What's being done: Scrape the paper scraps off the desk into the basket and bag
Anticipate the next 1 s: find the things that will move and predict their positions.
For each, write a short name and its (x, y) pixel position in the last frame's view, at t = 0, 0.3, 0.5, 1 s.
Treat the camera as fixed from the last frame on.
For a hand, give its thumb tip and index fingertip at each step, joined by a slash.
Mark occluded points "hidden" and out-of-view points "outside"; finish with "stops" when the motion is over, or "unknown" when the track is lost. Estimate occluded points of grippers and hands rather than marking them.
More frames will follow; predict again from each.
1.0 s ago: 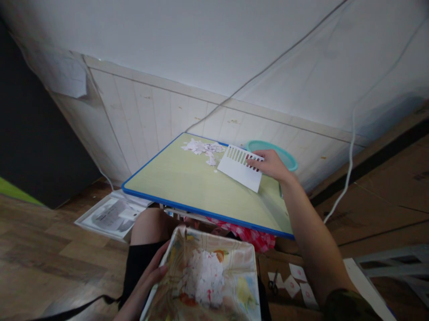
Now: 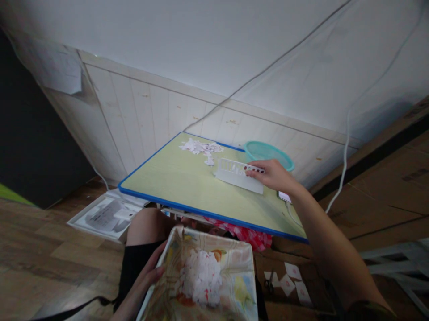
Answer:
left hand: (164, 256)/(175, 237) (164, 256)/(174, 237) (164, 255)/(173, 238) (170, 227)/(175, 225)

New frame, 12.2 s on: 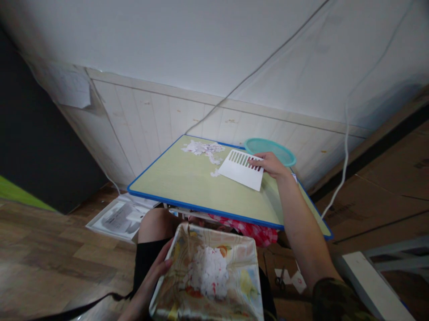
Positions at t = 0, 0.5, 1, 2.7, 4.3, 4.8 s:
white slotted plastic scraper: (242, 169) (242, 168) (237, 166) (246, 172) (257, 176) (259, 174)
right hand: (249, 162)/(248, 162) (248, 162)/(247, 161) (245, 161)/(245, 161) (253, 165)/(250, 164) (262, 169)/(262, 168) (265, 168)/(265, 167)

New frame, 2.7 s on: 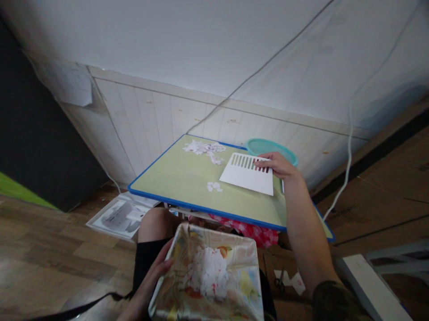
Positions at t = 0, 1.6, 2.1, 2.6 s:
white slotted plastic scraper: (248, 173) (259, 176) stops
right hand: (255, 166)/(252, 165) (264, 170)/(264, 169) (267, 169)/(267, 168) (267, 168)/(266, 166)

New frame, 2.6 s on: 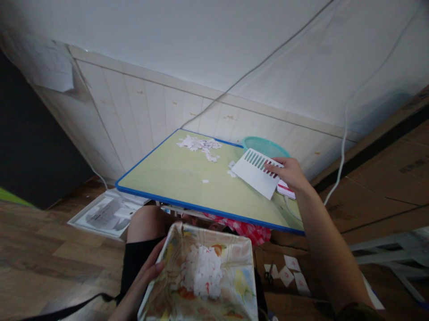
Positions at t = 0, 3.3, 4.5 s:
white slotted plastic scraper: (257, 172) (235, 163) (231, 159)
basket lined with patterned bag: (202, 273) (201, 266) (204, 263)
right hand: (264, 166)/(263, 165) (242, 156)/(241, 156) (238, 154)/(237, 155)

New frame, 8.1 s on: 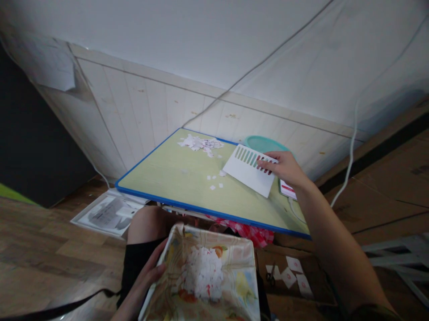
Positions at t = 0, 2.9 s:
white slotted plastic scraper: (250, 169) (231, 159)
right hand: (259, 163)/(257, 162) (240, 154)/(238, 152)

